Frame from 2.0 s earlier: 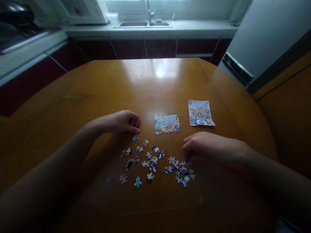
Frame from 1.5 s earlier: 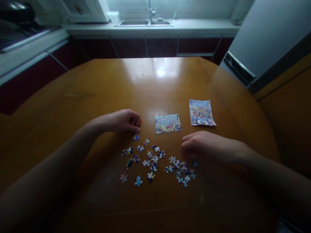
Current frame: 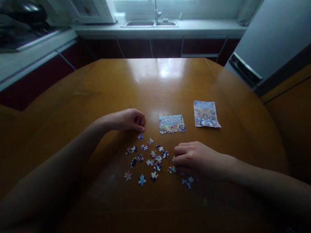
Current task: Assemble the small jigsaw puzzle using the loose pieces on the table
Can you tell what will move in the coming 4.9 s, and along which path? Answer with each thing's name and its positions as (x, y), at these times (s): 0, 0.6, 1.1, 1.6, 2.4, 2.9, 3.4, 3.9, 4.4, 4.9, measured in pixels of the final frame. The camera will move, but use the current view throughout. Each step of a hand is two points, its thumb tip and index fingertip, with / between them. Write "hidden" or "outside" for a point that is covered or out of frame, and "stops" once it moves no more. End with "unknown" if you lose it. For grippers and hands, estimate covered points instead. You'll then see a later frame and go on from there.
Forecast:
right hand: (178, 169)/(183, 171) (176, 172)/(180, 172) (174, 170)/(179, 171) (177, 166)/(184, 168) (198, 147)/(198, 151) (197, 146)/(200, 151) (194, 148)/(197, 153) (182, 153)/(180, 155) (193, 149)/(195, 155) (194, 158)/(196, 164)

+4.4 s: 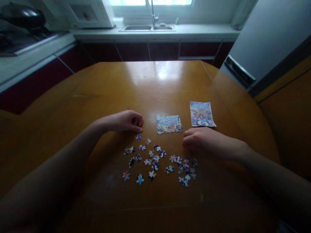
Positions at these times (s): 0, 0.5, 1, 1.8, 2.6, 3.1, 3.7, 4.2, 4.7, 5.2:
white and purple puzzle piece: (142, 148) (142, 148) (142, 148) (142, 148) (142, 148) (142, 148) (142, 148) (142, 148) (150, 145) (158, 143)
left hand: (142, 132)/(138, 130) (142, 131)/(137, 130) (142, 131)/(137, 129) (142, 132)/(138, 129) (142, 133)/(139, 130) (142, 132)/(138, 129) (143, 133)/(139, 130) (141, 136)/(141, 133) (138, 152)/(141, 149) (157, 142)/(164, 139)
right hand: (189, 148)/(191, 153) (190, 156)/(192, 163) (190, 160)/(192, 164) (179, 161)/(180, 164) (177, 159)/(180, 162) (173, 173)/(178, 170) (174, 171)/(176, 174) (175, 167)/(179, 170) (177, 162)/(179, 165) (176, 152)/(176, 155)

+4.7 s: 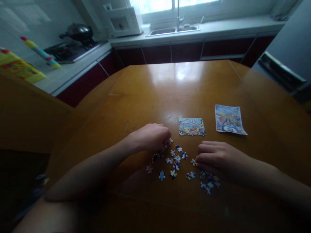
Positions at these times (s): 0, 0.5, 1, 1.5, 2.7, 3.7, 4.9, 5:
white and purple puzzle piece: (172, 144) (180, 143) (189, 142) (192, 146) (203, 156) stops
pale multicolored puzzle piece: (171, 141) (171, 141) (171, 141) (171, 141) (171, 141) (171, 141) (185, 151) (186, 152)
left hand: (160, 148)/(163, 146) (180, 141)/(187, 140) (196, 150)/(190, 141) (200, 156)/(193, 146) (159, 134)/(160, 135) (167, 146)/(169, 142) (179, 149)/(180, 148) (181, 153)/(181, 152)
right hand: (200, 165)/(201, 169) (199, 155)/(199, 158) (198, 145)/(195, 148) (197, 148)/(197, 151) (205, 150)/(215, 158) (206, 147)/(215, 156) (197, 153)/(196, 149) (195, 155)/(194, 153)

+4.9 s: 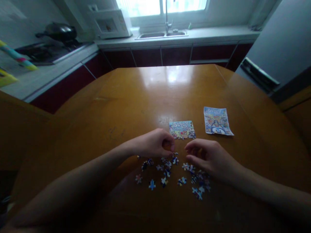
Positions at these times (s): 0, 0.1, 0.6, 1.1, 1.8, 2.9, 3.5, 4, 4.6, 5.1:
pale multicolored puzzle piece: (176, 157) (177, 157) (179, 158) (186, 147) (160, 141) (158, 148) stops
left hand: (169, 155)/(170, 154) (171, 159)/(172, 158) (174, 161)/(175, 161) (181, 151)/(182, 148) (156, 140)/(158, 141) (145, 134)/(146, 137) (139, 153)/(139, 153) (137, 181)/(139, 177) (137, 184)/(140, 180) (137, 178)/(138, 180)
right hand: (188, 158)/(186, 154) (186, 160)/(185, 158) (185, 161)/(182, 161) (189, 146)/(190, 145) (202, 127)/(200, 132) (202, 130)/(200, 133) (204, 128)/(202, 131) (205, 127)/(203, 130) (203, 128)/(201, 132) (192, 154)/(193, 160)

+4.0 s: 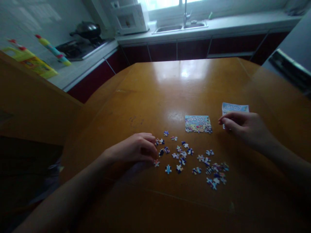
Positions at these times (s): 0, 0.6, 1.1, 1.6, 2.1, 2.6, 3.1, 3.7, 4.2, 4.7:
pinkish multicolored puzzle piece: (223, 180) (223, 180) (223, 180) (223, 180) (223, 180) (223, 180) (223, 180) hidden hidden (214, 128)
left hand: (155, 162)/(157, 160) (155, 166)/(157, 163) (155, 161)/(155, 162) (155, 162)/(156, 163) (157, 159)/(157, 159) (165, 165)/(168, 166) (170, 156)/(177, 156) (225, 183)/(220, 170) (218, 173)/(223, 170) (208, 132)/(211, 130)
right hand: (224, 121)/(221, 124) (221, 122)/(219, 126) (208, 146)/(208, 151) (215, 140)/(216, 146) (216, 138)/(217, 143) (216, 136)/(217, 141) (216, 136)/(218, 140) (216, 135)/(217, 140) (218, 134)/(217, 138) (212, 127)/(212, 126)

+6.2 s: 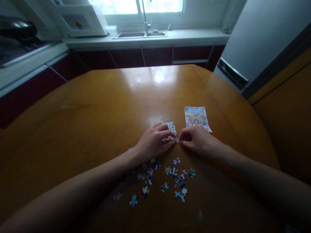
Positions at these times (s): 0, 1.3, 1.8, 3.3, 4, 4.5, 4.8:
left hand: (173, 142)/(175, 140) (174, 143)/(175, 144) (169, 139)/(173, 140) (151, 113)/(154, 116) (147, 114)/(148, 119) stops
right hand: (184, 143)/(182, 146) (180, 142)/(179, 145) (184, 142)/(178, 146) (194, 147)/(196, 153) stops

